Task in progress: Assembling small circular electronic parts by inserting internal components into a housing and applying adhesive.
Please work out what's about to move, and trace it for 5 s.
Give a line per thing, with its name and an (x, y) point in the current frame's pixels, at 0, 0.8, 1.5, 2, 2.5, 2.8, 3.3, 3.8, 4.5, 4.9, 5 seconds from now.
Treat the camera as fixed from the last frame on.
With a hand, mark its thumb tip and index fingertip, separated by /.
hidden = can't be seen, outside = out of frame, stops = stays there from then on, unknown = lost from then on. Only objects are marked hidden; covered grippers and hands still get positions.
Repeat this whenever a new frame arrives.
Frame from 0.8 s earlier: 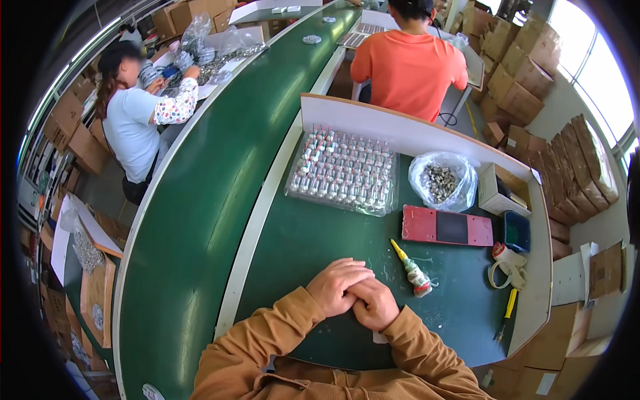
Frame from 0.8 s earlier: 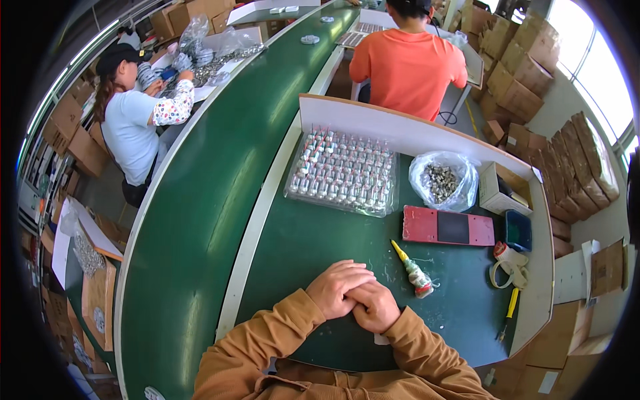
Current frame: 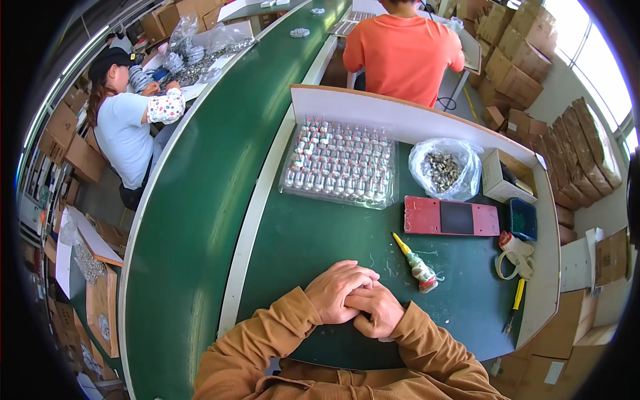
small clear zip bag of metal parts: hidden hidden hidden hidden hidden hidden hidden (83, 281) (83, 281) (82, 268) (82, 265)
left hand: (360, 303)/(371, 289) (361, 302)/(369, 288) (359, 321)/(373, 294) (364, 326)/(389, 302) (369, 337)/(388, 309) (367, 336)/(384, 315) (391, 328)/(405, 309) (181, 288)/(172, 278) (103, 283)/(98, 283) (89, 260)/(85, 265) (89, 260)/(86, 266)
right hand: (361, 316)/(342, 306) (361, 317)/(341, 305) (371, 324)/(341, 314) (395, 338)/(361, 340) (391, 340)/(359, 335) (423, 244)/(414, 227) (454, 191)/(456, 185) (378, 239)/(371, 215) (223, 302)/(207, 279) (229, 312)/(214, 283) (230, 314)/(215, 284)

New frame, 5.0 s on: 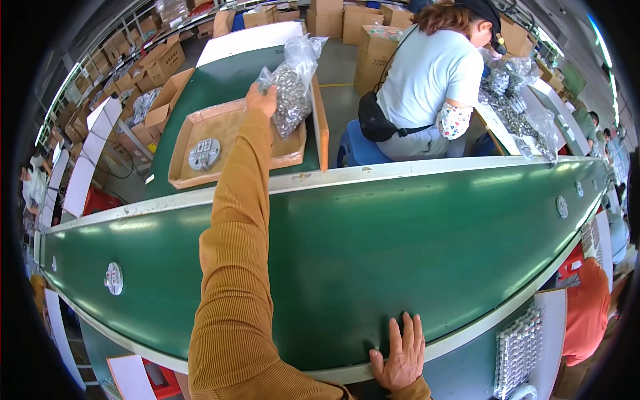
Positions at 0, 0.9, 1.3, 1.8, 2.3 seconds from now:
small clear zip bag of metal parts: (266, 85) (248, 85) (258, 113) (245, 103) (333, 132)
left hand: (273, 87)/(260, 84) (238, 86)/(242, 86) (299, 85)/(276, 69) (238, 89)/(240, 95) (289, 82)/(317, 77)

